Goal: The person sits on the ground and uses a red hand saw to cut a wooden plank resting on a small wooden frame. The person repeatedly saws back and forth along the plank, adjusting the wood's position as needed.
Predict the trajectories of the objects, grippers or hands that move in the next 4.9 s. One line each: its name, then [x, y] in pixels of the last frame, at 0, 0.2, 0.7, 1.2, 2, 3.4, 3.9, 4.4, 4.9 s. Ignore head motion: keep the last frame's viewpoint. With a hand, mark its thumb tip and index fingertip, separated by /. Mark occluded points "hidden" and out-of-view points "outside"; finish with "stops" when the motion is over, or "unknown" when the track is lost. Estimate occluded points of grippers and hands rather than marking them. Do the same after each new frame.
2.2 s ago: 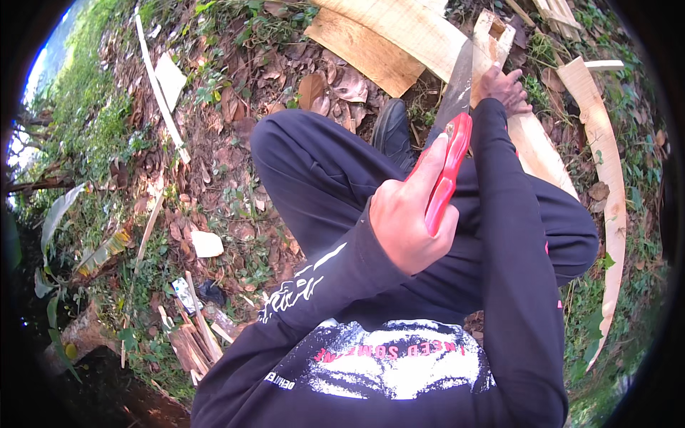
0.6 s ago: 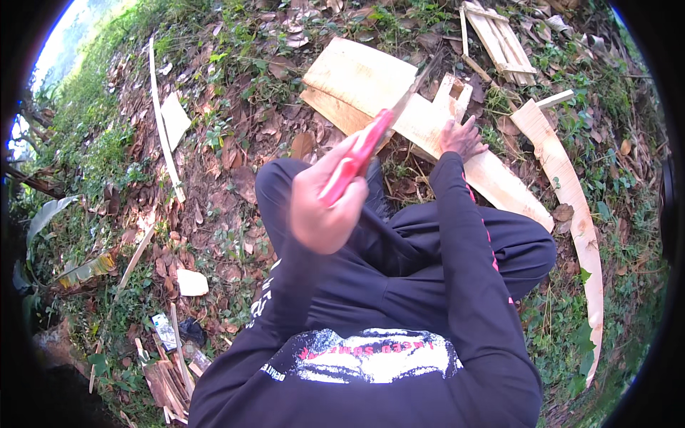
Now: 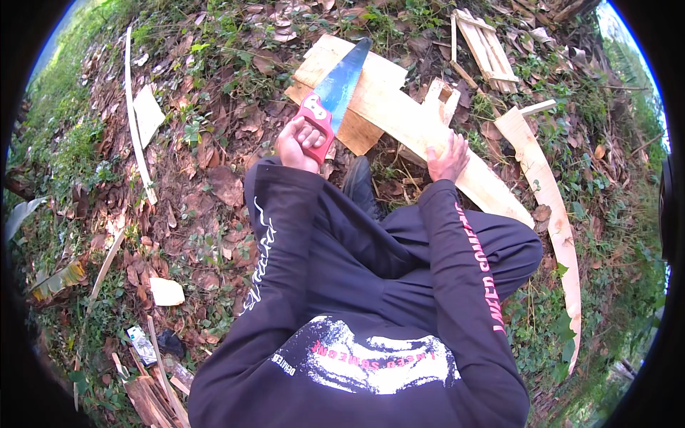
long wide wooden plank: [417, 128] [417, 127] hidden hidden [415, 126] [415, 126] [416, 127] [439, 114] [443, 105]
left hand: [300, 118]/[296, 131] [305, 118]/[301, 129] [308, 118]/[303, 131] [308, 120]/[307, 125] [309, 118]/[305, 131] [309, 118]/[305, 131] [310, 118]/[305, 132] [301, 128]/[307, 109] [295, 134]/[303, 106]

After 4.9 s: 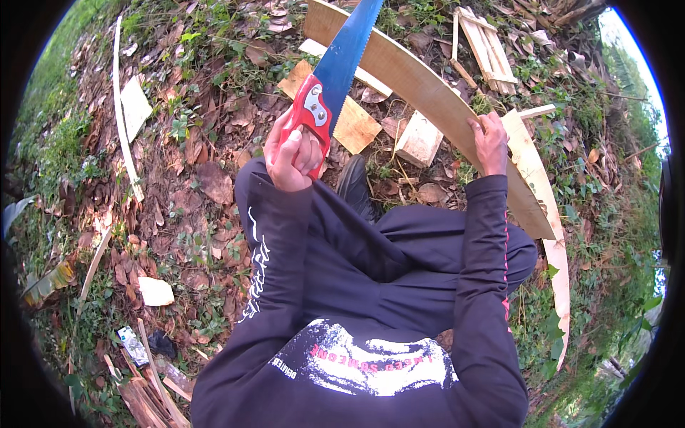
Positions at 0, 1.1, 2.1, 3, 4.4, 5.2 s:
red-handled hand saw: [329, 83] [319, 82] [333, 86] hidden hidden [374, 117]
long wide wooden plank: [444, 105] [454, 94] [435, 112] [433, 111] [424, 123] [416, 124]
left hand: [291, 134]/[300, 104] [286, 149]/[294, 106] [302, 134]/[311, 104] unknown
right hand: [471, 121]/[477, 123] [485, 127]/[492, 117] [460, 141]/[471, 127] [460, 141]/[472, 128] [446, 161]/[447, 149] [443, 129]/[449, 118]

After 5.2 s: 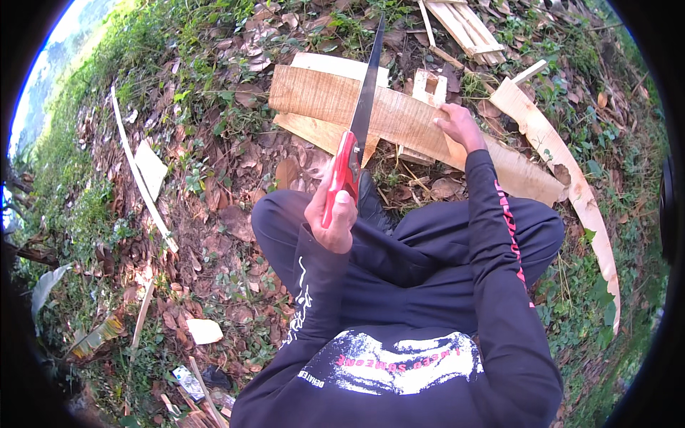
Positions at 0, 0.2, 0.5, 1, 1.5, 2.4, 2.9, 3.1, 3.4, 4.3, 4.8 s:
red-handled hand saw: [354, 135] [366, 143] [376, 152] [380, 167] [380, 167] [383, 155] [395, 132] [385, 166] [398, 144] [385, 173] [392, 163]
long wide wooden plank: [412, 123] [413, 127] [410, 129] [413, 131] [414, 133] [416, 133] [422, 135] stops
left hand: [338, 191]/[334, 160] [357, 201]/[346, 168] [367, 205]/[357, 176] [371, 219]/[363, 188] [376, 211]/[365, 181] [372, 202]/[357, 174] [391, 175]/[376, 150] [381, 202]/[364, 176] [389, 188]/[373, 164] [376, 229]/[358, 198] [383, 206]/[371, 178]
right hand: [440, 120]/[443, 107] [434, 121]/[447, 111] [431, 123]/[446, 116] stops

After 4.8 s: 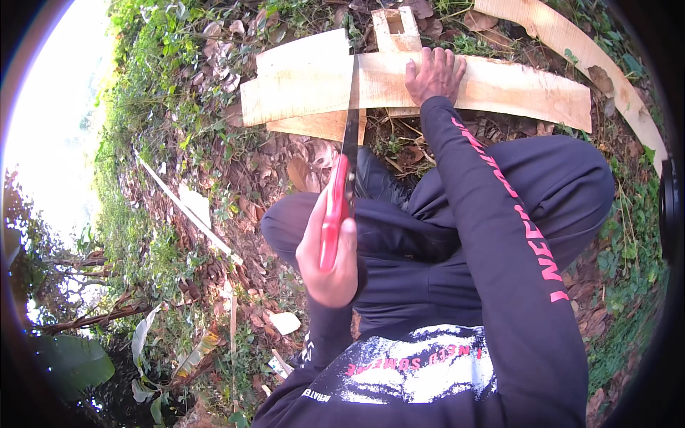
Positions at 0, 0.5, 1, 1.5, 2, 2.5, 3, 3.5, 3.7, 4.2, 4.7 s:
red-handled hand saw: [346, 156] [337, 164] [342, 137] [337, 116] [337, 120] [344, 133] [345, 167] [344, 181] [350, 165] [351, 203] [353, 203]
left hand: [345, 211]/[329, 181] [333, 213]/[318, 183] [342, 197]/[328, 170] [341, 169]/[331, 145] [341, 175]/[331, 152] [345, 194]/[333, 164] [345, 221]/[326, 188] [342, 244]/[326, 209] [357, 232]/[336, 198] [366, 268]/[341, 232] [368, 267]/[347, 235]
right hand: [410, 62]/[427, 49] [407, 62]/[421, 50] [406, 62]/[421, 51] [403, 63]/[418, 50] [402, 63]/[418, 49] [405, 63]/[421, 50] [407, 63]/[423, 51] [406, 65]/[422, 52] [411, 61]/[428, 47] [417, 76]/[429, 56] [417, 75]/[431, 55]

